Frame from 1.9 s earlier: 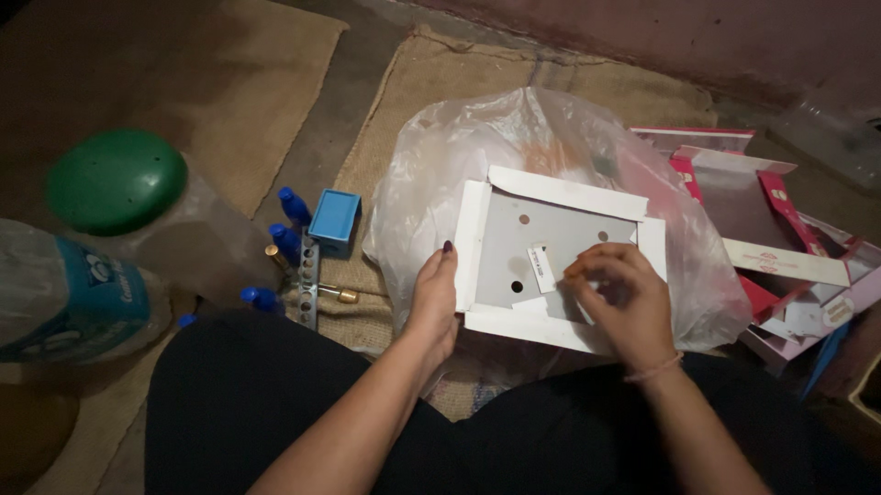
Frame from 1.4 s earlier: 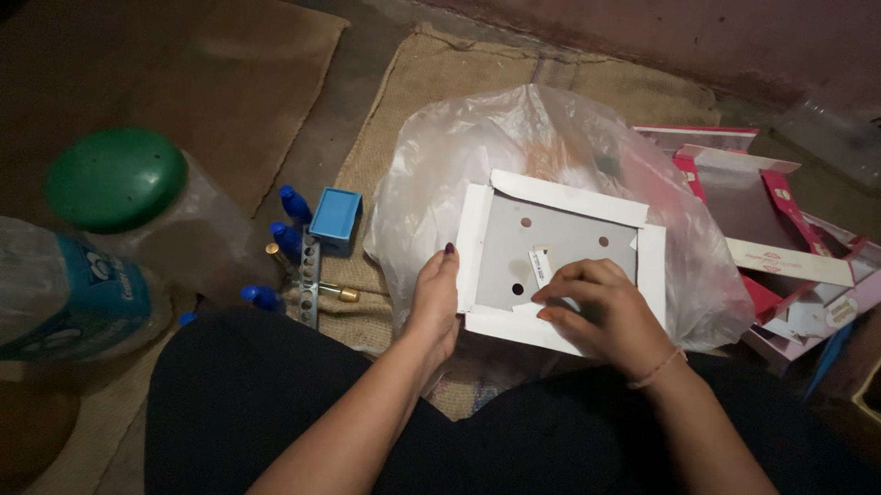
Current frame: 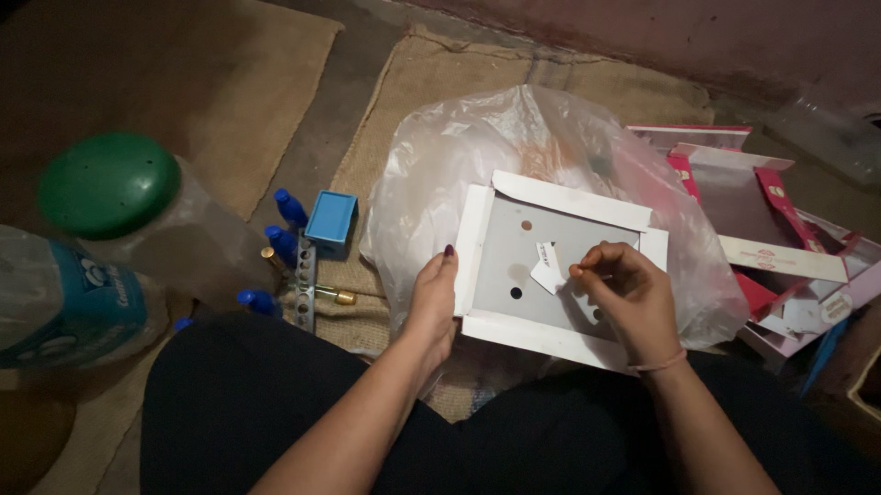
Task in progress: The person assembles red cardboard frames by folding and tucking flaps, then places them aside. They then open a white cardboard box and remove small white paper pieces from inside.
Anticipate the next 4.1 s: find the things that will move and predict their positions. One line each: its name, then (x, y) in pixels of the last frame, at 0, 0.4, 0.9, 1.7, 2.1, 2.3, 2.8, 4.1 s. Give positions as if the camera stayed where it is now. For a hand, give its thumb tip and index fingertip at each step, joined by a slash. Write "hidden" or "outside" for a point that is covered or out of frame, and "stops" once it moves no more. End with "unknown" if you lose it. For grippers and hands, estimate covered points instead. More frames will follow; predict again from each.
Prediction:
right hand: (578, 277)/(582, 266) (571, 279)/(575, 272) (572, 280)/(576, 271) (573, 279)/(577, 271) (587, 271)/(591, 265) (626, 257)/(623, 249) (667, 244)/(683, 249) (698, 253)/(672, 228)

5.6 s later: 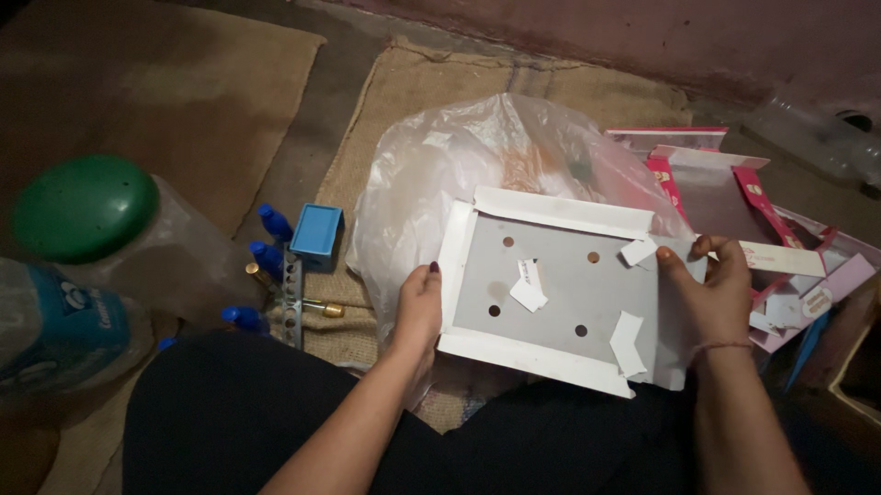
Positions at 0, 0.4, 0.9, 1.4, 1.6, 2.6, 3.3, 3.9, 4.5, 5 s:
white cardboard box with holes: (551, 287) (548, 289) (554, 291) (551, 294) (552, 295) (549, 299) (530, 268) (532, 269) (537, 263) (532, 258)
white paper piece with printed text: (529, 272) (523, 275) (531, 275) (533, 280) (535, 280) (533, 285) (506, 257) (508, 258) (514, 258) (510, 253)
small white paper piece: (527, 296) (523, 298) (528, 299) (529, 302) (531, 303) (532, 313) (510, 285) (513, 286) stops
small white paper piece: (637, 252) (630, 254) (646, 269) hidden hidden (602, 281) (560, 259) (561, 261) (567, 261) (562, 252)
small white paper piece: (626, 331) (621, 332) (620, 342) (613, 348) (614, 349) (616, 356) (596, 302) (598, 316) (613, 303) (623, 279)
small white paper piece: (630, 362) (625, 364) (623, 369) (615, 372) (617, 374) hidden hidden hidden (598, 310) (605, 283)
left hand: (436, 270)/(452, 275) (433, 270)/(448, 276) (439, 267)/(452, 273) (442, 267)/(455, 271) (444, 270)/(457, 272) (442, 274)/(460, 279) (415, 264)/(436, 265) stops
right hand: (662, 255)/(693, 253) (647, 263)/(682, 247) (655, 256)/(680, 261) (642, 271)/(658, 258) (646, 271)/(662, 257) (606, 292)/(607, 262) (611, 315)/(606, 280) (600, 332)/(610, 307) (615, 303)/(618, 301) (632, 277)/(626, 280)

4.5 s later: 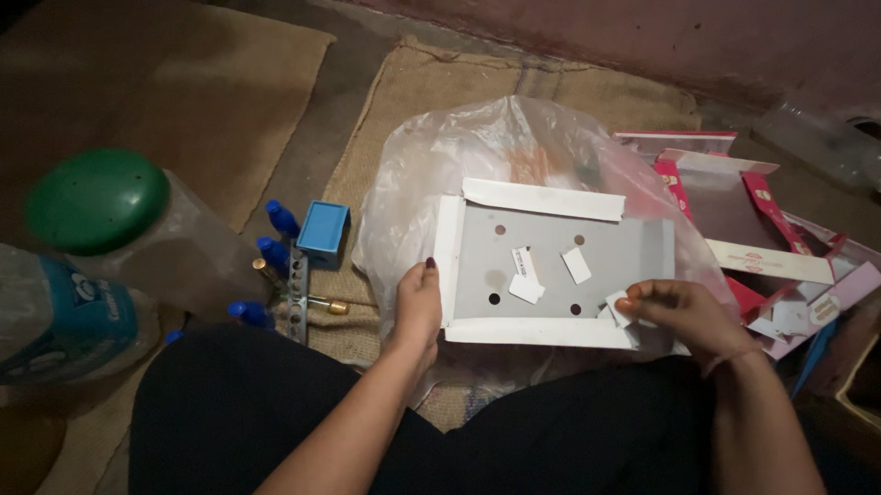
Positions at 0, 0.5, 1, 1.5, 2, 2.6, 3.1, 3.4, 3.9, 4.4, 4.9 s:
white cardboard box with holes: (545, 267) (541, 261) (539, 269) (533, 266) (540, 271) (541, 268) (541, 265) (546, 257) (555, 244) (543, 253) (535, 249)
white paper piece with printed text: (523, 261) (519, 256) (521, 265) (518, 261) (518, 265) (518, 264) (519, 261) (522, 256) (530, 237) (517, 239) (515, 237)
small white paper piece: (526, 287) (524, 282) (527, 292) (525, 288) (522, 293) (522, 292) (524, 290) (528, 285) (526, 258) (516, 265) (514, 264)
small white paper piece: (575, 265) (571, 256) (571, 271) (567, 262) (572, 269) (571, 268) (573, 266) (577, 260) (581, 248) (569, 254) (564, 253)
small white paper piece: (621, 308) (632, 284) (595, 286) (560, 276) (560, 281) (559, 281) (559, 280) (564, 277) (564, 260) (554, 268) (549, 267)
small white paper piece: (606, 315) (614, 287) hidden hidden hidden hidden (631, 304) (636, 297) (641, 295) (628, 299) (629, 298)
left hand: (432, 266)/(448, 267) (428, 265)/(443, 265) (437, 276)/(447, 274) (434, 273)/(449, 276) (432, 275)/(447, 276) (432, 272)/(450, 276) (432, 269)/(449, 273) (436, 264)/(454, 268) (487, 278)/(493, 290) (493, 289)/(489, 281) (490, 291)/(487, 282)
right hand: (623, 308)/(626, 306) (641, 282)/(635, 285) (615, 291)/(619, 285) (602, 278)/(600, 261) (630, 319)/(620, 287) (622, 327)/(626, 300) (625, 320)/(632, 308) (627, 302)/(636, 294) (633, 296)/(640, 286) (621, 308)/(618, 291) (635, 295)/(635, 292)

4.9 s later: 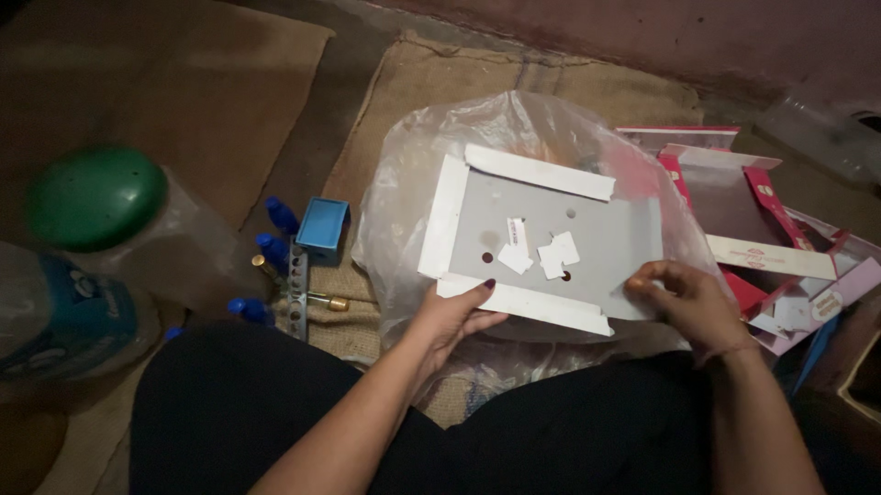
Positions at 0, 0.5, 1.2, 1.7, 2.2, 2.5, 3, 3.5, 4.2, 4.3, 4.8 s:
white cardboard box with holes: (537, 243) (543, 255) (548, 257) (549, 263) (552, 266) (552, 264) (554, 264) (552, 262) (548, 259) (549, 260) (554, 262)
white paper piece with printed text: (516, 231) (528, 244) (536, 247) (536, 253) (541, 254) (541, 253) (543, 253) (541, 252) (537, 250) (537, 251) (540, 258)
small white paper piece: (515, 258) (525, 270) (530, 273) (532, 277) (534, 279) (534, 278) (536, 279) (534, 277) (531, 275) (529, 275) (525, 279)
small white paper piece: (566, 247) (576, 264) (584, 268) (578, 271) (573, 274) (592, 262) hidden hidden hidden hidden hidden
small white paper piece: (551, 261) (561, 277) (566, 280) (562, 278) (563, 282) (566, 277) (566, 279) (566, 283) (563, 274) (562, 275) (561, 283)
small white paper piece: (630, 293) (601, 266) hidden hidden hidden hidden hidden hidden hidden hidden hidden
left hand: (491, 285)/(488, 276) (497, 294)/(494, 282) (502, 296)/(497, 281) (500, 297)/(498, 285) stops
right hand: (637, 290)/(637, 287) (620, 271)/(628, 260) (599, 261)/(604, 249) (551, 304)/(577, 250) (563, 292)/(578, 248) (586, 274)/(592, 248) (574, 278)/(566, 249) (586, 270)/(577, 243) (556, 288)/(571, 261) (555, 290)/(570, 262) (553, 298)/(565, 271)

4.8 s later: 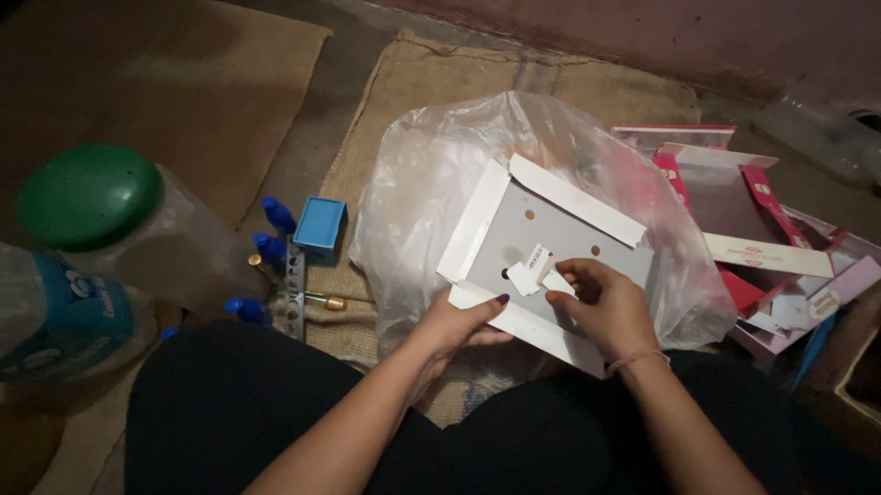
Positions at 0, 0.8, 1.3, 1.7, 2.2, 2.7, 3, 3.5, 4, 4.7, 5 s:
white paper piece with printed text: (537, 258) (546, 267) (549, 276) hidden hidden hidden hidden hidden hidden hidden hidden
small white paper piece: (522, 279) (530, 289) (537, 295) (534, 297) (539, 307) hidden hidden hidden hidden hidden hidden
small white paper piece: (557, 283) (568, 278) (560, 292) (556, 293) (577, 280) (543, 293) (541, 298) (558, 282) (534, 261) (539, 259) (561, 258)
right hand: (550, 298)/(561, 271) (575, 292)/(567, 277) (590, 309)/(551, 263) (571, 306)/(554, 284) (582, 296)/(586, 271) (541, 318)/(548, 283) (536, 318)/(551, 291) (549, 295)/(562, 274) (544, 284)/(531, 243) (555, 285)/(537, 242) (562, 265)/(573, 242)

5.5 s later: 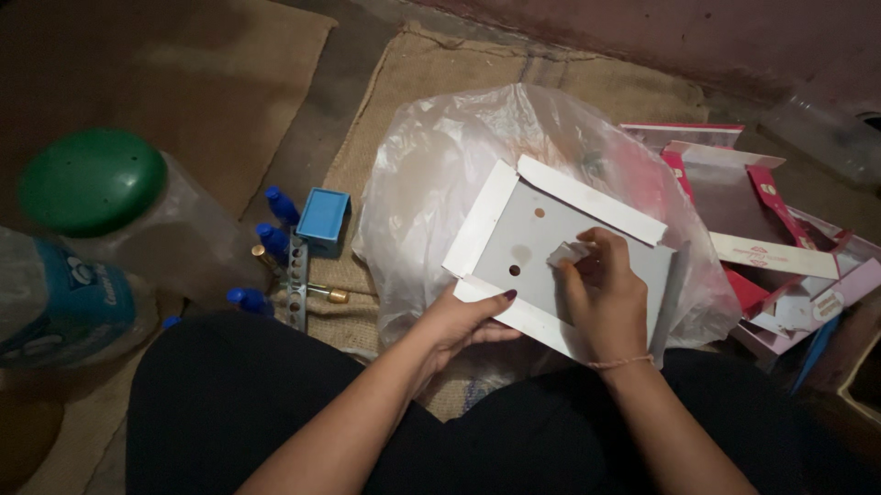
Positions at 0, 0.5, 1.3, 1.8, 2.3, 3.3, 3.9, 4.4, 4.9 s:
right hand: (565, 265)/(585, 237) (563, 265)/(568, 241) (552, 272)/(565, 253) (551, 270)/(562, 255) (564, 267)/(570, 256) (569, 263)/(574, 255) (555, 274)/(558, 259) (575, 258)/(570, 250) (589, 256)/(586, 240)

